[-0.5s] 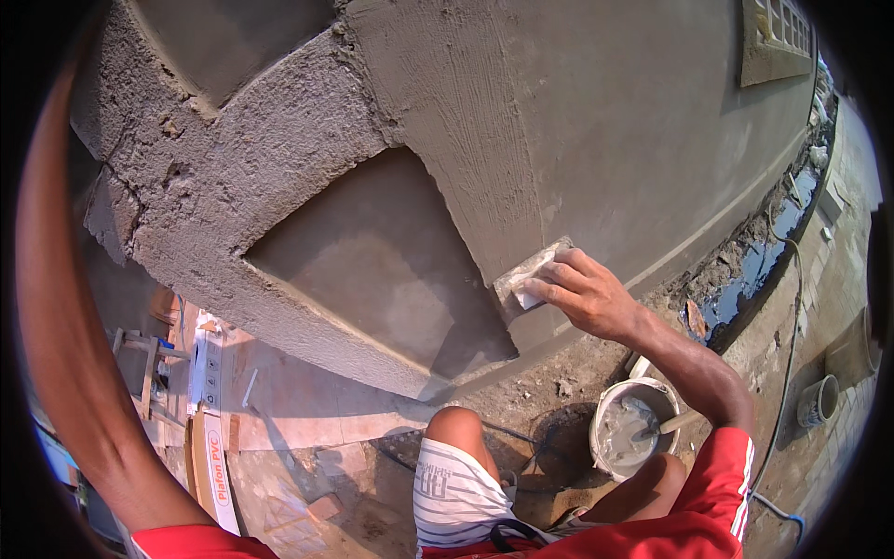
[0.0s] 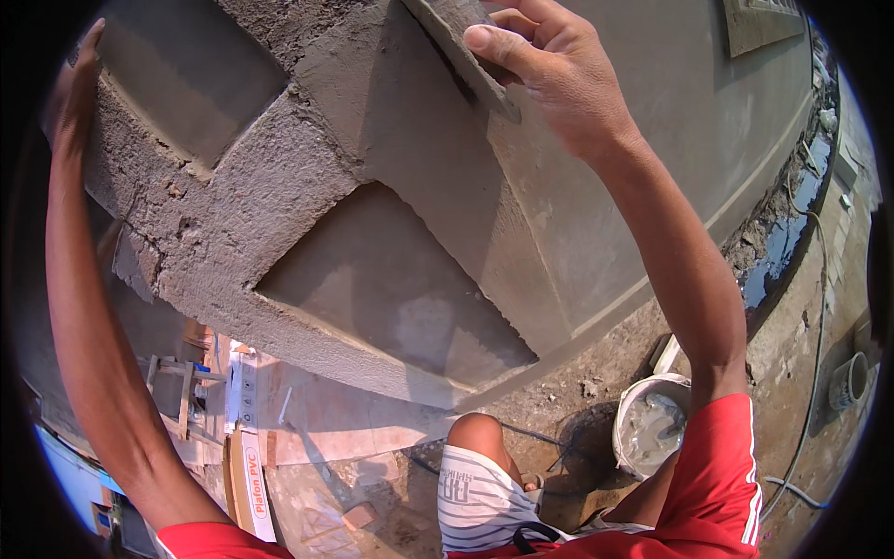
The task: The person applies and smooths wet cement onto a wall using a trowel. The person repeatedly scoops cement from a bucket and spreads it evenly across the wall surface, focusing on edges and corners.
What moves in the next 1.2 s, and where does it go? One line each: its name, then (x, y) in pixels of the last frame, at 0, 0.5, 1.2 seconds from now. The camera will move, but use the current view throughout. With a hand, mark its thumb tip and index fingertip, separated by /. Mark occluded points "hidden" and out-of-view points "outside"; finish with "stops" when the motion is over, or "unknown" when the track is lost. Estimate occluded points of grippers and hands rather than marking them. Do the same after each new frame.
wooden plastering trowel: (464, 49) (577, 244) (528, 212)
right hand: (483, 37)/(464, 2) (587, 239)/(579, 204) (541, 216)/(532, 177)

